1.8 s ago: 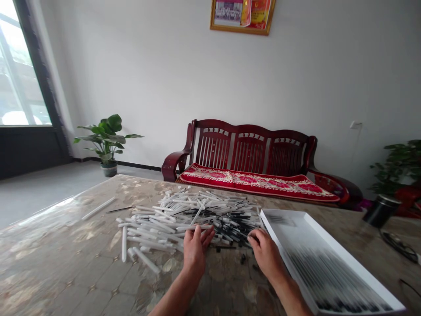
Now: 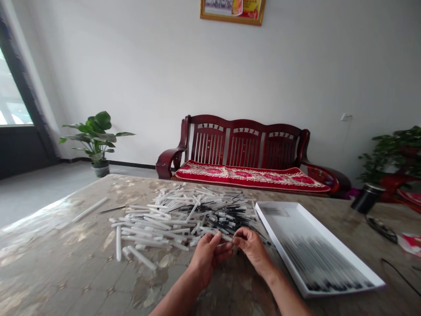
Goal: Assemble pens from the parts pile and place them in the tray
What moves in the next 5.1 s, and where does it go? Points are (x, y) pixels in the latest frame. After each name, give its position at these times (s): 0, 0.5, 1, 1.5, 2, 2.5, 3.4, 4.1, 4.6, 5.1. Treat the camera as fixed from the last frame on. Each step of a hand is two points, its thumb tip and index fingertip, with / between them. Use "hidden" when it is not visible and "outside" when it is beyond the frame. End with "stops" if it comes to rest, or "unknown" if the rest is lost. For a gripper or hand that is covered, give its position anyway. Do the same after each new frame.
translucent white pen barrel: (218, 233) (213, 229) (211, 230) (212, 231) (211, 232) (213, 232) (214, 232) (215, 232) (226, 257) (199, 224)
small black pen plug: hidden (237, 244) (233, 230) (231, 232) (229, 232) hidden hidden hidden hidden hidden
left hand: (221, 230)/(218, 235) (214, 226)/(212, 231) (216, 229)/(212, 230) (217, 231)/(215, 231) (220, 230)/(215, 232) (221, 230)/(217, 232) (224, 231)/(219, 233) (224, 232)/(218, 234) (232, 239)/(236, 257) (204, 219)/(201, 224)
right hand: (232, 236)/(234, 239) (242, 247)/(236, 247) (231, 232)/(232, 231) (231, 233)/(230, 233) (233, 234)/(230, 235) (234, 230)/(231, 239) (232, 231)/(232, 242) (232, 229)/(233, 243) (237, 228)/(241, 243) (227, 236)/(221, 235)

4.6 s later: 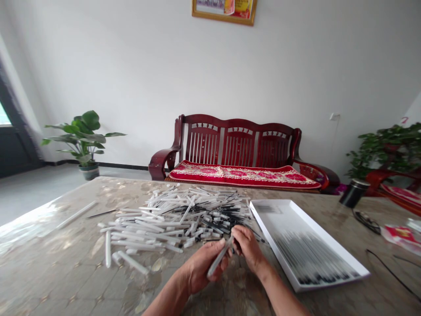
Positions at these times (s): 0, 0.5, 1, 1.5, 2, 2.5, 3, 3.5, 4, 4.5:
translucent white pen barrel: (220, 257) (193, 226) (196, 229) (199, 228) (206, 229) (210, 228) (216, 231) (269, 213) hidden hidden
left hand: (226, 239)/(230, 256) (198, 220)/(195, 226) (200, 223)/(197, 229) (198, 223)/(195, 227) (204, 225)/(199, 229) (208, 227)/(204, 228) (217, 233)/(212, 231) (222, 237)/(216, 235) (220, 235)/(214, 235) (219, 243)/(218, 241)
right hand: (231, 228)/(235, 243) (222, 236)/(216, 235) (222, 238)/(221, 236) (224, 233)/(221, 231) (224, 233)/(219, 230) (225, 236)/(219, 237) (230, 234)/(227, 236) (277, 219)/(275, 220) (283, 215)/(277, 217) (268, 209)/(265, 208)

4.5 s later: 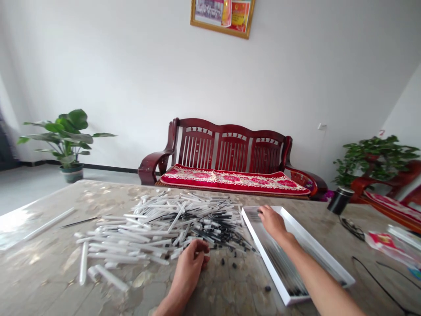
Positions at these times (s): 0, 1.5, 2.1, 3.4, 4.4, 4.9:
left hand: (208, 253)/(207, 251) (205, 269)/(212, 266) (199, 257)/(206, 249) (202, 249)/(201, 243) (198, 247)/(196, 243) (205, 240)/(202, 241)
right hand: (260, 216)/(257, 215) (199, 231)/(199, 229) (203, 220)/(202, 219) (202, 239)/(201, 239) (191, 222)/(187, 224) (200, 235)/(198, 234)

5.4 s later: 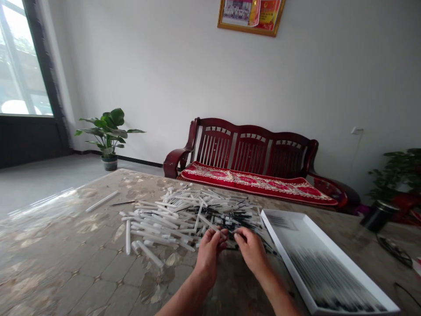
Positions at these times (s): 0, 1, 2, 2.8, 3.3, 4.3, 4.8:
translucent white pen barrel: (211, 225) (200, 227) (202, 227) (211, 233) (212, 230) (215, 235) (216, 235)
small black pen plug: hidden hidden hidden hidden (243, 247) (235, 237) (235, 238)
left hand: (222, 229)/(218, 229) (203, 225)/(203, 227) (204, 227)/(204, 229) (228, 234)/(222, 236) (220, 230)/(216, 230) (228, 236)/(223, 234) (231, 236)/(226, 236)
right hand: (236, 234)/(232, 236) (241, 236)/(237, 239) (243, 236)/(238, 241) (240, 239)/(232, 235) (246, 250)/(240, 249) (236, 239)/(235, 237) (236, 237)/(234, 238)

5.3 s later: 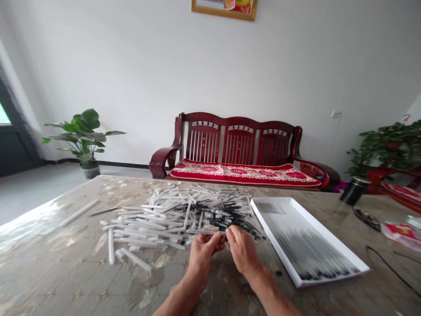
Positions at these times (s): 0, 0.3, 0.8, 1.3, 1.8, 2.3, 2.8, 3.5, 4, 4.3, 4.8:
translucent white pen barrel: (205, 232) (205, 232) (207, 233) (206, 231) (207, 232) (213, 226) (201, 215) (206, 218) (208, 220) (215, 224) (223, 224)
clear pen cap: hidden hidden hidden hidden hidden hidden hidden hidden (214, 227) (237, 215) (232, 218)
left hand: (223, 233)/(218, 234) (222, 232)/(217, 233) (223, 233)/(220, 236) (223, 232)/(218, 235) (223, 232)/(218, 235) (212, 224)/(214, 228) (199, 222)/(201, 220) (204, 225)/(205, 225) (205, 227)/(207, 225) (211, 230)/(214, 226) (212, 232)/(218, 229)
right hand: (228, 228)/(227, 241) (228, 227)/(227, 235) (228, 227)/(229, 242) (226, 230)/(226, 241) (224, 230)/(228, 244) (226, 225)/(225, 241) (229, 228)/(223, 227) (216, 235)/(210, 237) (219, 233)/(212, 233) (238, 213)/(236, 215) (232, 216)/(232, 219)

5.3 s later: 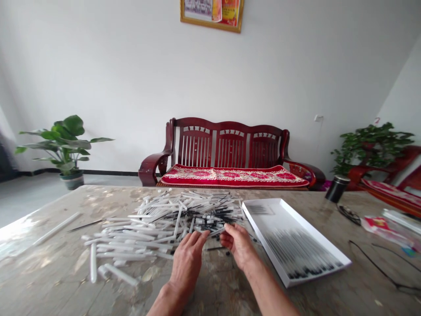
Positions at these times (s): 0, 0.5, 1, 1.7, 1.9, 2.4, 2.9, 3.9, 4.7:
translucent white pen barrel: (218, 232) (227, 225) (268, 213) hidden hidden hidden hidden hidden hidden
left hand: (197, 243)/(209, 233) (205, 242)/(211, 236) (208, 246)/(214, 240) (213, 257)/(218, 262) (214, 259)/(217, 267) (214, 267)/(219, 267) (220, 263)/(224, 259) (208, 235)/(208, 241) (199, 236)/(197, 237)
right hand: (223, 223)/(226, 229) (222, 234)/(219, 234) (280, 216)/(277, 216) (271, 216)/(269, 213) (269, 213)/(267, 211) (201, 231)/(197, 233) (181, 224)/(178, 229) (230, 227)/(220, 222) (214, 222)/(211, 222)

